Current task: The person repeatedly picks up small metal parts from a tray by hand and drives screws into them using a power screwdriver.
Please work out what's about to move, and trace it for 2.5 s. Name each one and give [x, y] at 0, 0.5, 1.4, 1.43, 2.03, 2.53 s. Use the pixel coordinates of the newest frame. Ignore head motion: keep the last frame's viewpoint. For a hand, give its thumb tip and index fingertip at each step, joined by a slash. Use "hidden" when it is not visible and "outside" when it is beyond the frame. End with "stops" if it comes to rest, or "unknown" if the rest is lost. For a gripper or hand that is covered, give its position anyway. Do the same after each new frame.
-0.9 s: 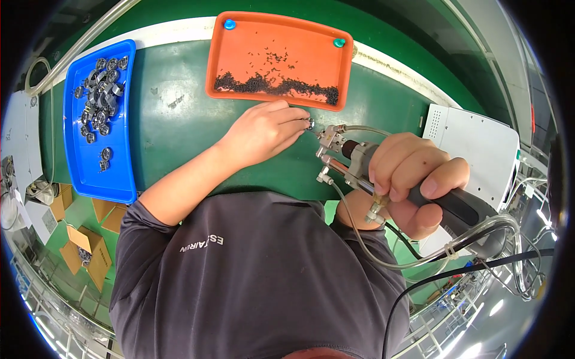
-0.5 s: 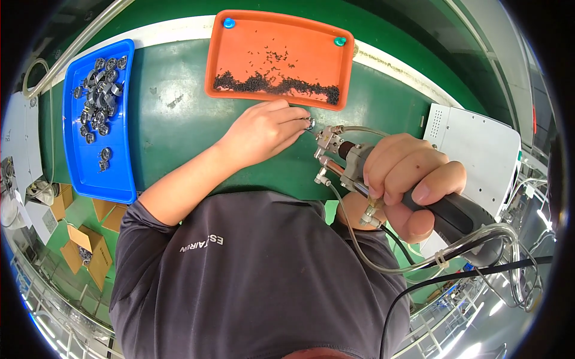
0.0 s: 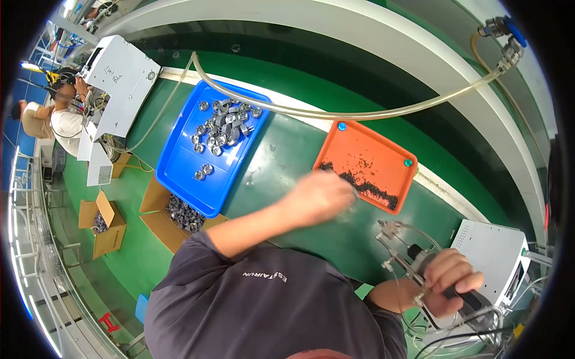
power screwdriver: [433, 269] [431, 262] [437, 257] [439, 259] [434, 252] [431, 242]
left hand: [337, 199]/[342, 194] [233, 64]/[232, 58] [353, 222]/[357, 217] [354, 224]/[359, 219] [360, 224]/[365, 218] [361, 223]/[366, 219]
right hand: [449, 305]/[455, 282] [432, 289]/[446, 271] [442, 292]/[452, 268] [444, 291]/[451, 267] [430, 285]/[442, 258] [433, 248]/[436, 237]

